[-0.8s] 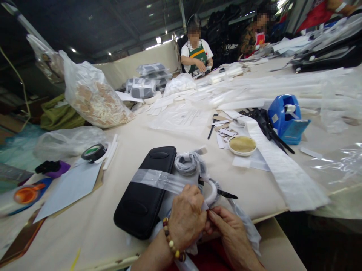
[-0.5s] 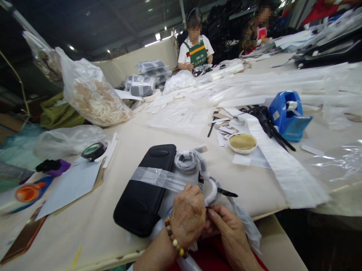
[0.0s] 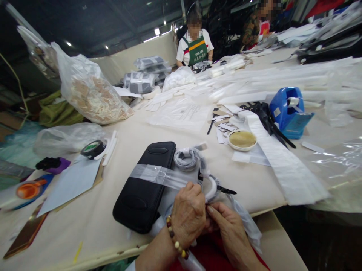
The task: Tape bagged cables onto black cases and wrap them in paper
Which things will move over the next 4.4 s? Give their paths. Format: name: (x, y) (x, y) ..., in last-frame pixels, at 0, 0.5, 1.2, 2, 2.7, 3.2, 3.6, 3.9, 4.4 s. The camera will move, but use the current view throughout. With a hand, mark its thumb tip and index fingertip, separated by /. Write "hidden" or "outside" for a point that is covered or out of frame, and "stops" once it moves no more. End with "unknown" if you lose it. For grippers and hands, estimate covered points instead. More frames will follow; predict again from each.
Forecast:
left hand: (199, 201)/(204, 210) (206, 207)/(206, 213) (208, 210)/(207, 210) (202, 202)/(205, 211) (201, 205)/(206, 210) (203, 206)/(205, 209) (204, 204)/(206, 208) (205, 206)/(207, 209) (211, 201)/(207, 204)
right hand: (207, 205)/(205, 216) (206, 206)/(210, 215) (211, 207)/(215, 213) (208, 201)/(211, 215) (309, 143)/(305, 142) unknown

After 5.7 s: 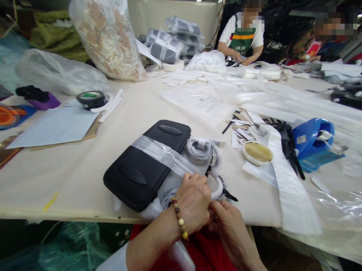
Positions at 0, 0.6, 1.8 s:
left hand: (205, 204)/(207, 201) (207, 202)/(214, 195) (207, 204)/(205, 202)
right hand: (205, 198)/(210, 210) (207, 200)/(209, 210) (204, 203)/(208, 203)

